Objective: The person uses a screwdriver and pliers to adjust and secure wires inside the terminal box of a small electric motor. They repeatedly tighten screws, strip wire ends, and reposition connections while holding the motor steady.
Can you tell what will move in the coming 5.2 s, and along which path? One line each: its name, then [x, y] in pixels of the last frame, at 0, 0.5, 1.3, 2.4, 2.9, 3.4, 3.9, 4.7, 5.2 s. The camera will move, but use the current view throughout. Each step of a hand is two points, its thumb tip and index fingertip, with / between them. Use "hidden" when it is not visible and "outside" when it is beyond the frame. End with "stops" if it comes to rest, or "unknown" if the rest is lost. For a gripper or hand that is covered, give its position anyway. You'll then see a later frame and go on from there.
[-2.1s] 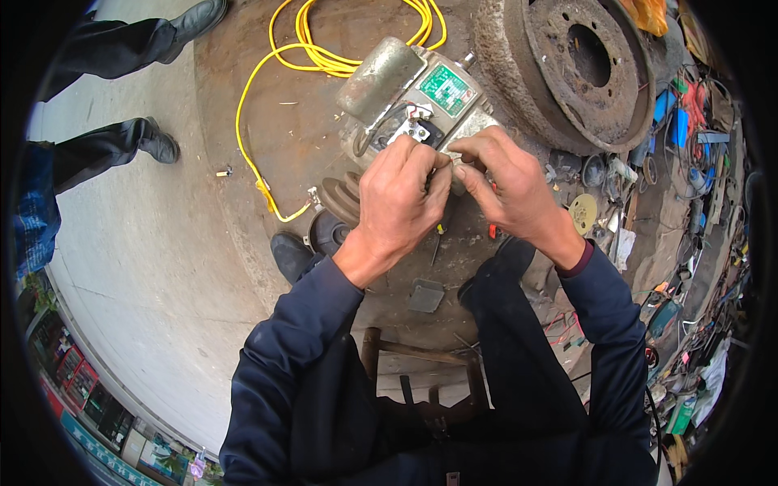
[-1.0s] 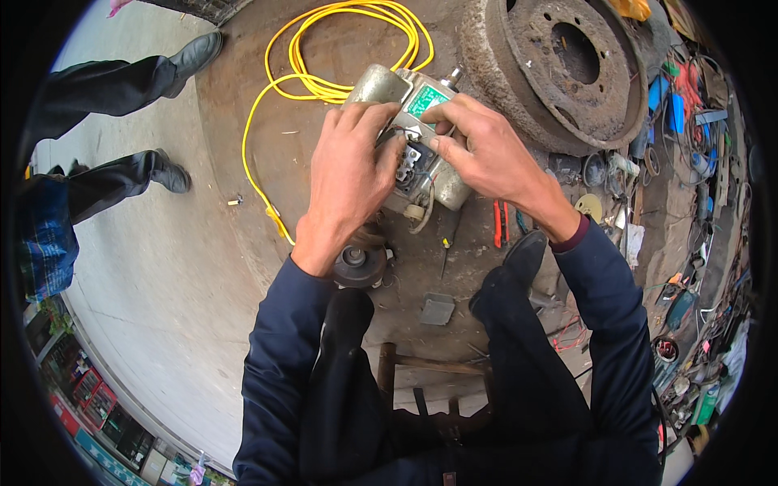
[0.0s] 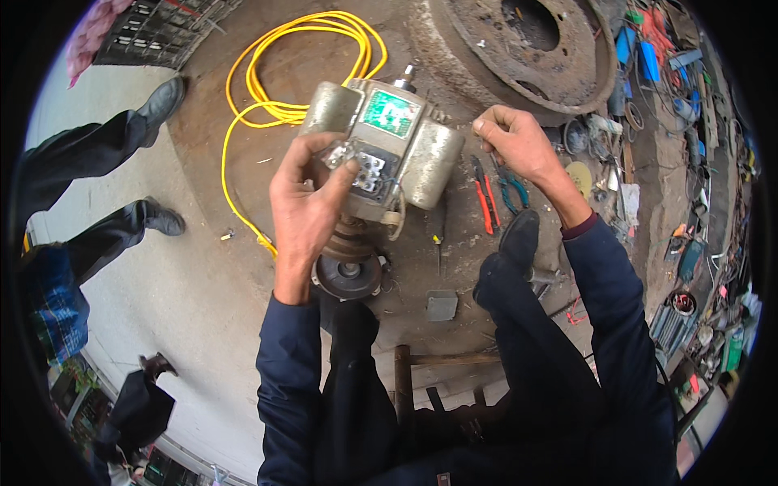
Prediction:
screwdriver with dark green and yellow handle: [436, 226] [436, 226] [598, 123] [468, 126] [471, 120] [445, 142] [451, 144] [443, 139] [456, 135]
small white terminal block with metal contacts: [339, 156] [346, 170] [356, 166] [366, 151] stops
left hand: [355, 165]/[343, 143] [364, 180]/[350, 154] [367, 173]/[359, 148] [377, 162]/[365, 140] [376, 163]/[365, 141] [378, 159]/[366, 139] [373, 156]/[361, 138] [376, 158]/[363, 140] [380, 160]/[366, 142]
right hand: [474, 125]/[477, 136] [464, 210]/[477, 202] [610, 128]/[594, 130] [560, 109]/[556, 79] [559, 99]/[555, 75] [509, 138]/[536, 115] [516, 140]/[532, 111] [521, 130]/[524, 81] [540, 124]/[533, 83]

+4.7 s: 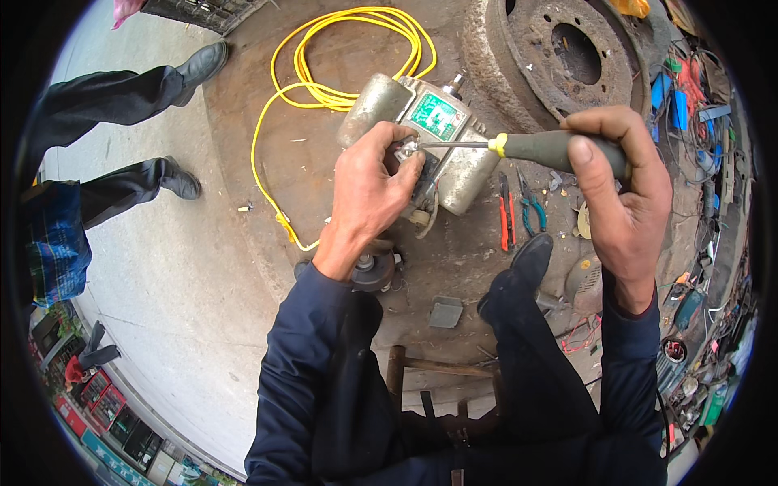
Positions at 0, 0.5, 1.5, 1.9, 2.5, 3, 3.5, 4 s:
screwdriver with dark green and yellow handle: [529, 147] [533, 145] [526, 158] [526, 154] [525, 154] [495, 202] [509, 176] [508, 167]
small white terminal block with metal contacts: [406, 148] [409, 149] [411, 152] [411, 150] [413, 152] [415, 161] [419, 159] [406, 156]
right hand: [567, 154]/[575, 111] [582, 153]/[581, 114] [580, 181]/[589, 142] [581, 177]/[591, 141] [576, 162]/[588, 135] [526, 249]/[536, 218] [545, 199]/[558, 163] [532, 191]/[538, 154]

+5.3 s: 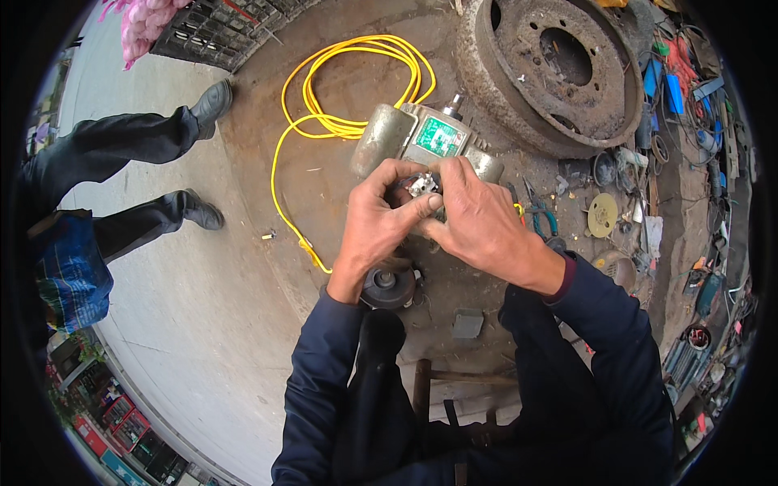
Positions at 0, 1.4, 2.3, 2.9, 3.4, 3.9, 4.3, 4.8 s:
screwdriver with dark green and yellow handle: [515, 210] hidden hidden hidden [478, 194] [439, 186] [431, 187] [394, 211]
small white terminal block with metal contacts: [423, 186] [475, 232] [466, 237] [466, 237] [466, 237] [466, 237] [466, 237] hidden
left hand: [433, 194]/[421, 175] [395, 156]/[395, 160] [389, 195]/[373, 181] [451, 206]/[448, 196] [449, 205]/[449, 201] stops
right hand: [426, 216]/[444, 177] [476, 239]/[492, 225] [457, 193]/[463, 188] [441, 190]/[458, 186] [654, 99]/[609, 209] [559, 95]/[520, 178] [544, 99]/[509, 176] [432, 202]/[446, 210]

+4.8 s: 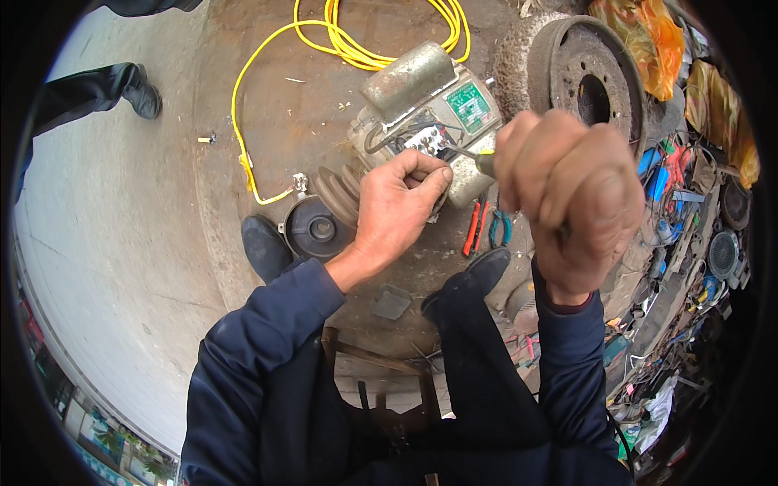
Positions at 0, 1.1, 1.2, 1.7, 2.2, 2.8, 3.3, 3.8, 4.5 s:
screwdriver with dark green and yellow handle: [489, 163] [513, 146] [523, 149] [535, 150] [527, 155] [558, 224] [517, 236] [490, 244] [497, 249]
right hand: [591, 185]/[539, 192] [560, 166]/[549, 125] [566, 161]/[555, 119] [573, 168]/[569, 123] [565, 168]/[568, 128] [564, 181]/[552, 173] [479, 175]/[466, 155] [460, 162]/[460, 161] [460, 179]/[460, 169]

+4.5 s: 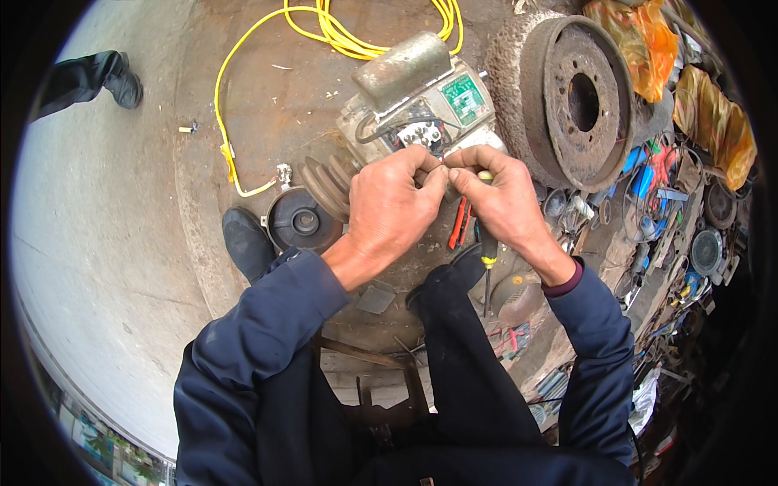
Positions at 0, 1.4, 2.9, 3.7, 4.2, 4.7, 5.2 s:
thin motor lead wires: [444, 164] [432, 136] [424, 157] [423, 157] [422, 156] [423, 152] [421, 149]
left hand: [440, 173]/[432, 173] [426, 132]/[417, 124] [426, 91]/[434, 107] [417, 82]/[420, 130] [429, 97]/[426, 140] [399, 71]/[413, 112] [382, 72]/[406, 87]
right hand: [452, 172]/[451, 161] [432, 147]/[441, 144] [433, 166]/[443, 163] [431, 167]/[443, 164] [430, 168]/[443, 165] [433, 159]/[446, 161] [427, 157]/[442, 157]

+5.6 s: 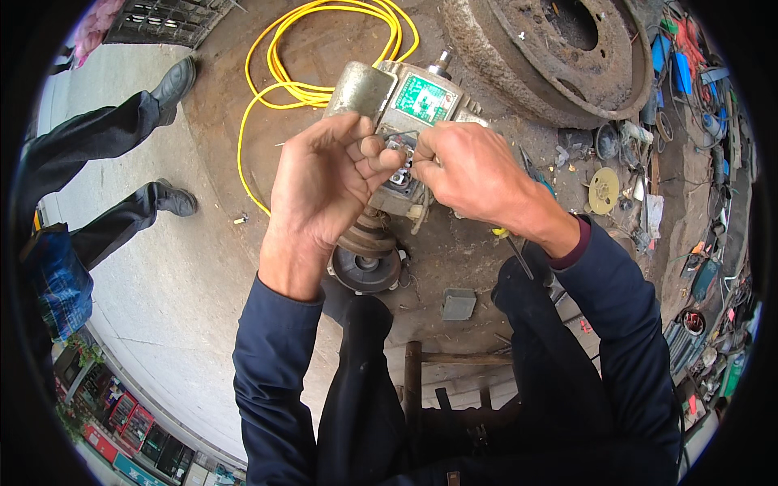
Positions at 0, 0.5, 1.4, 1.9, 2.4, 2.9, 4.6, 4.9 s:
screwdriver with dark green and yellow handle: [496, 227] [494, 222] [492, 221] [491, 228] [486, 227] hidden [489, 202] [482, 202]
thin motor lead wires: [410, 159] [406, 146] [415, 168] [412, 155] [423, 175] [420, 170] stops
left hand: [341, 113]/[363, 124] [351, 104]/[373, 119] [357, 117]/[359, 134] [396, 155]/[388, 148] [423, 204]/[417, 188] [428, 193]/[417, 192] stops
right hand: [423, 163]/[439, 162] [431, 161]/[443, 167] [421, 159]/[437, 151] [424, 154]/[435, 151] [422, 155]/[436, 148] [432, 157]/[430, 144] [447, 132]/[434, 116] [444, 135]/[430, 122]

